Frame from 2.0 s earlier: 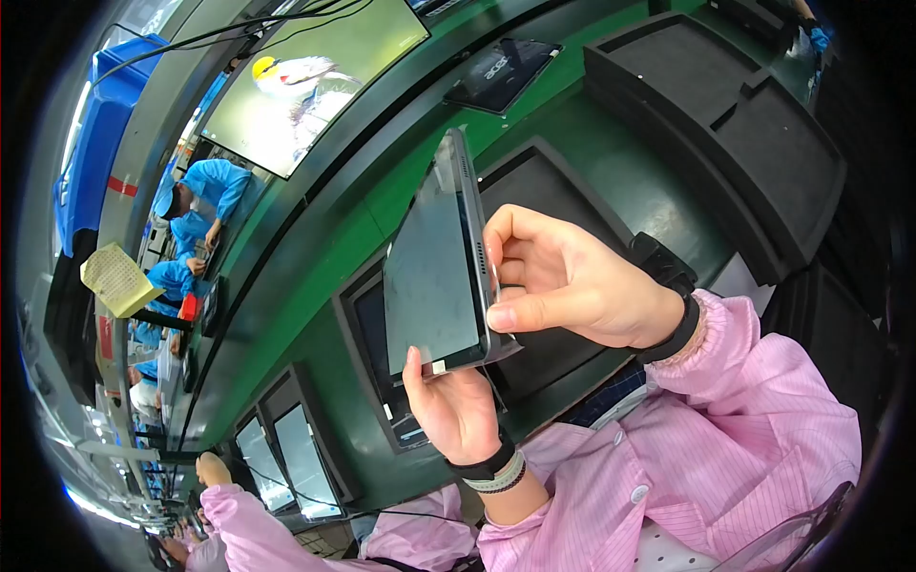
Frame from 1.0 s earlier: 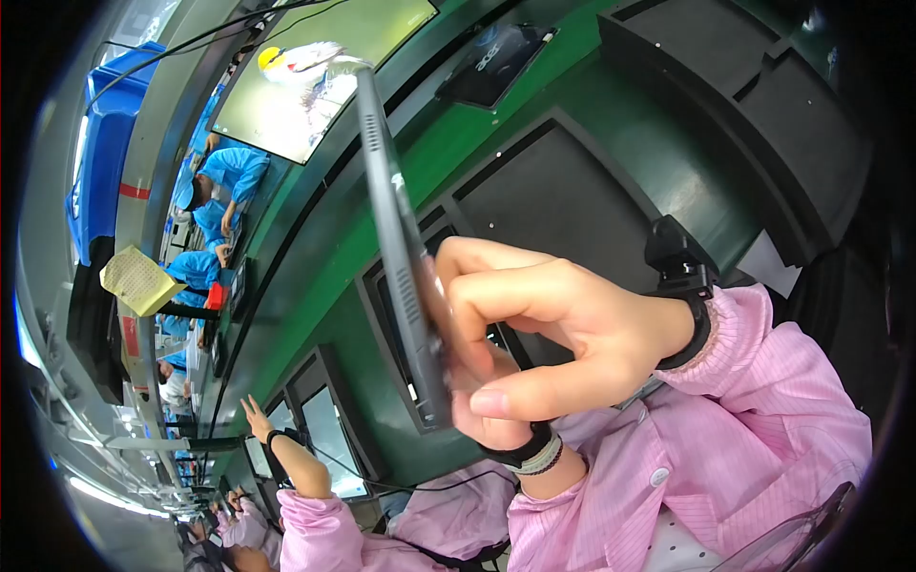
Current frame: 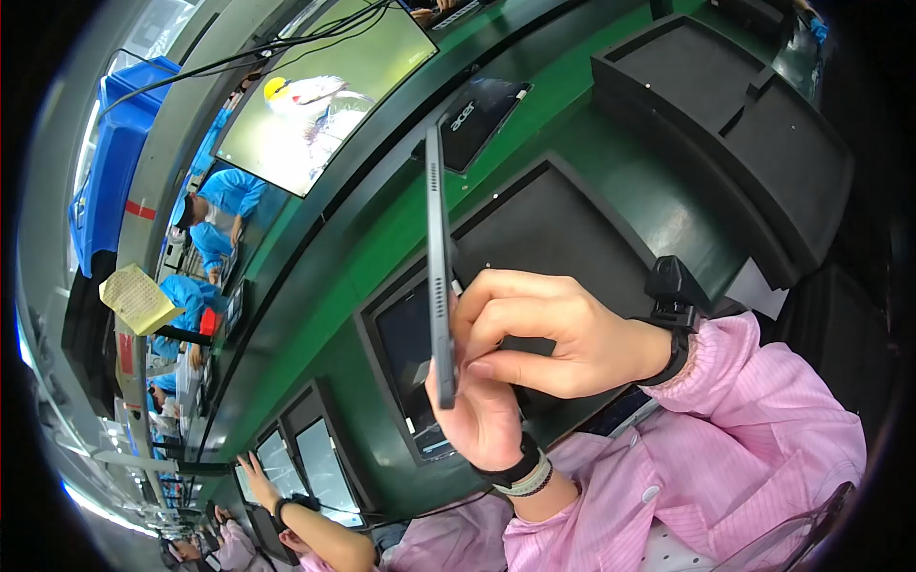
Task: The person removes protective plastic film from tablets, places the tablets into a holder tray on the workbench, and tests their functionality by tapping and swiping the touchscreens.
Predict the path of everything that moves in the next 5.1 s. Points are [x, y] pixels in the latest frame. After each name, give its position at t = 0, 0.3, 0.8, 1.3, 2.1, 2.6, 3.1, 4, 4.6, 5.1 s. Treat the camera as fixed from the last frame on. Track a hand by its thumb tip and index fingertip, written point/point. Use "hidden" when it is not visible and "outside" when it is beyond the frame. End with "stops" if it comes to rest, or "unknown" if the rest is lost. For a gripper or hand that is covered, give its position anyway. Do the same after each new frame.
tablet with bright screen and plastic film: [441, 265] [413, 274] [459, 257] [470, 289] [526, 277] [452, 235] [498, 257] [590, 264] [589, 351] [590, 365]
left hand: [431, 357]/[442, 320] [443, 367]/[464, 316] [432, 376]/[444, 324] [466, 372]/[460, 344] [483, 405]/[478, 367] [467, 379]/[454, 350] [494, 383]/[485, 357] [574, 399]/[501, 354] [541, 393]/[555, 398] [556, 408]/[537, 382]
right hand: [482, 375]/[482, 363] [477, 397]/[482, 388] [540, 397]/[525, 382] [569, 246]/[533, 232] [663, 253]/[620, 215] [705, 228]/[658, 132] [645, 268]/[611, 197] [681, 193]/[620, 182] [564, 248]/[531, 256] [529, 293]/[505, 291]

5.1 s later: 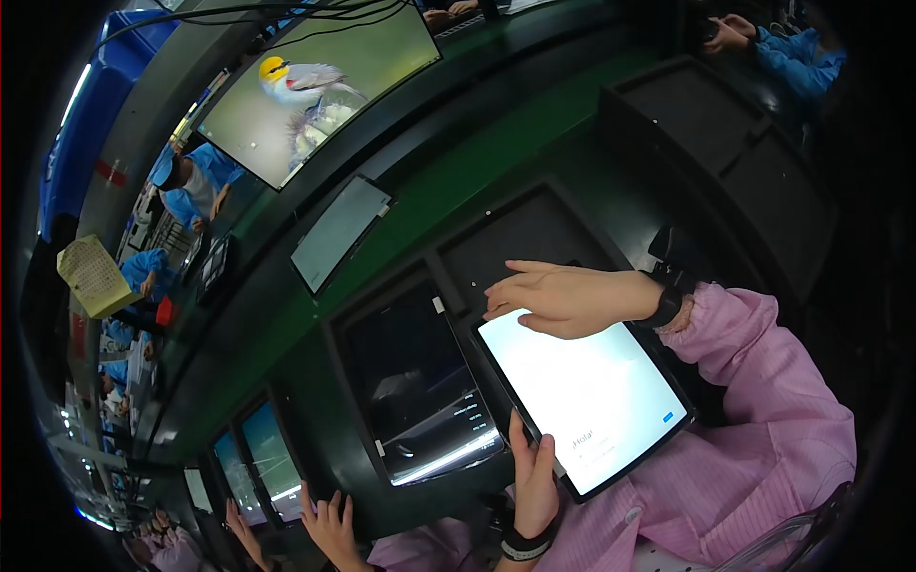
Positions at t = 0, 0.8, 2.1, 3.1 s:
tablet with bright screen and plastic film: [584, 393] [581, 378] [589, 345] [560, 295]
left hand: [544, 435]/[521, 408] [552, 441]/[518, 408] [573, 414]/[546, 372] [551, 425]/[475, 365]
right hand: [526, 317]/[499, 312] [621, 322]/[588, 275] [686, 316]/[669, 332] [686, 304]/[673, 274]

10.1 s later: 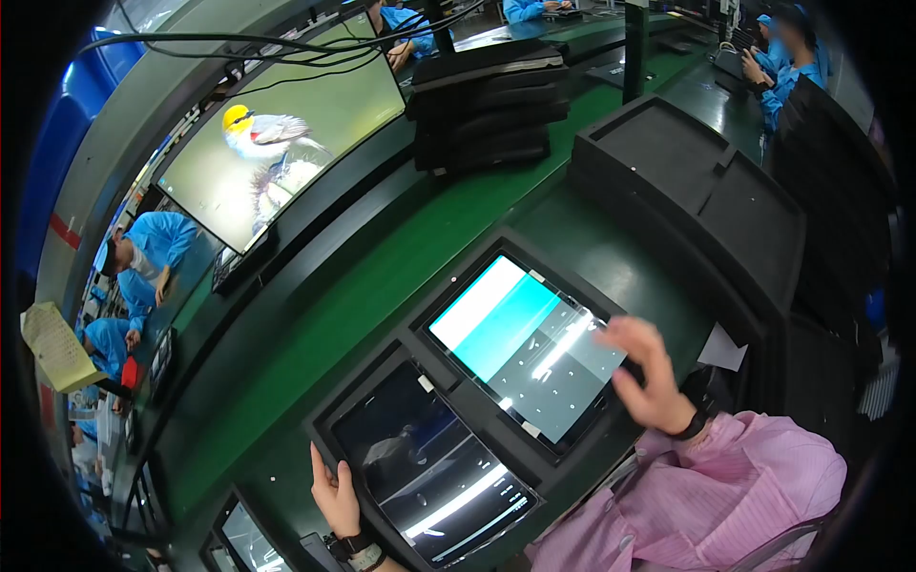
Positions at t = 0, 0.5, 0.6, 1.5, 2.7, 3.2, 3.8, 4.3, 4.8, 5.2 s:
right hand: [617, 373]/[617, 332] [596, 371]/[574, 355] [581, 377]/[557, 361] [565, 298]/[542, 292] [590, 385]/[563, 375] [552, 392]/[529, 368] [561, 307]/[547, 282] [560, 305]/[546, 285] [582, 300]/[573, 266] [639, 288]/[630, 262]

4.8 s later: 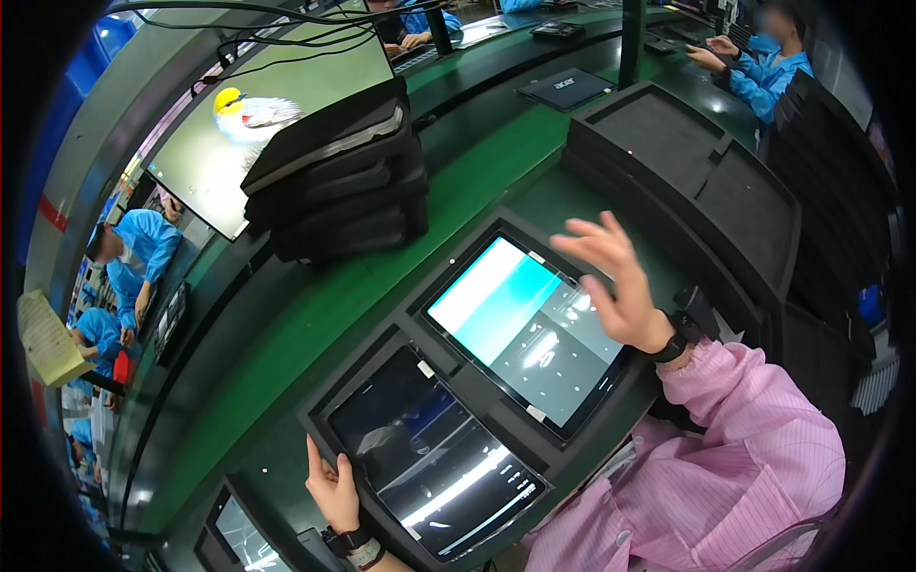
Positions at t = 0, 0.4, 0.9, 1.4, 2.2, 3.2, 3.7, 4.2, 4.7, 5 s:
tablet with bright screen and plastic film: [567, 89] [567, 89] [567, 89] [567, 89] [567, 89] [567, 89] [567, 89] [567, 89] [567, 89] [492, 52]
left hand: [342, 458]/[309, 434] [343, 458]/[308, 434] [342, 458]/[310, 435] [342, 454]/[305, 430] [401, 546]/[381, 531] [465, 535]/[370, 536] [414, 546]/[373, 539] [403, 534]/[387, 526] [386, 505]/[386, 511] [382, 510]/[370, 507]
right hand: [588, 279]/[580, 244] [641, 270]/[632, 244] [624, 293]/[614, 280] [629, 308]/[619, 290] [498, 439]/[468, 401] [531, 441]/[486, 397] [643, 310]/[631, 284] [515, 184]/[522, 184] [472, 173]/[475, 175] [463, 176]/[465, 181]

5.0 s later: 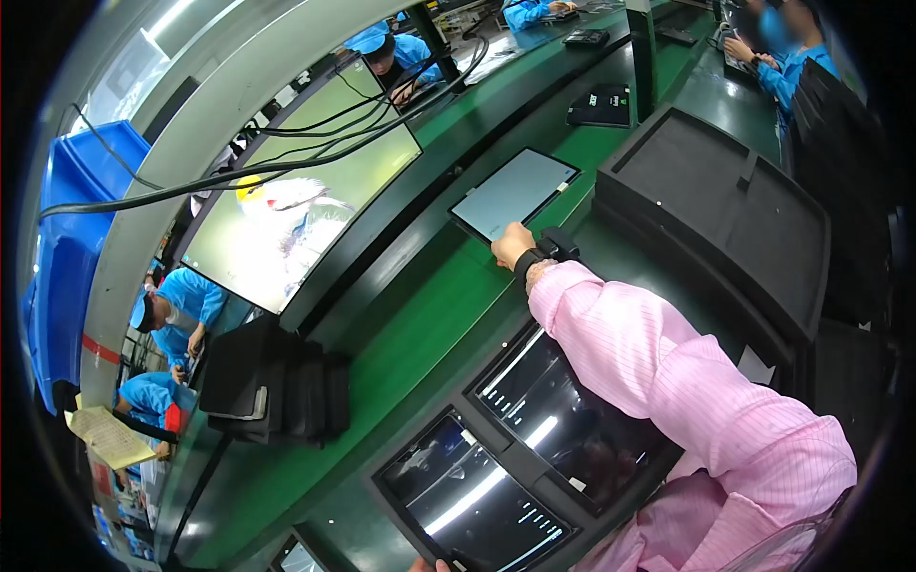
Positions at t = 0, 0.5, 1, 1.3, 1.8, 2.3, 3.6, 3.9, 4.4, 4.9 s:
tablet with bright screen and plastic film: [570, 418] [570, 418] [570, 418] [576, 398] hidden hidden [436, 284] stops
tablet with dark menu screen: [469, 495] [469, 495] [469, 495] [478, 510] hidden hidden [361, 396] stops
black two-slot foam tray: [521, 460] [521, 460] [521, 460] [529, 459] hidden hidden [387, 333] stops
tablet with bright screen and plastic film: [514, 194] [523, 177] [516, 199] [495, 387] hidden hidden outside outside [568, 563] [585, 539]
black two-slot foam tray: [730, 212] [730, 212] [730, 212] [730, 212] [730, 212] [730, 212] [575, 435] [530, 509] stops
left hand: [442, 563]/[431, 560] [468, 239]/[485, 253] [473, 240]/[480, 230] [390, 497]/[371, 452] unknown
right hand: [499, 244]/[502, 248] [509, 206]/[524, 203] [578, 383]/[580, 344] [604, 527]/[564, 528] unknown

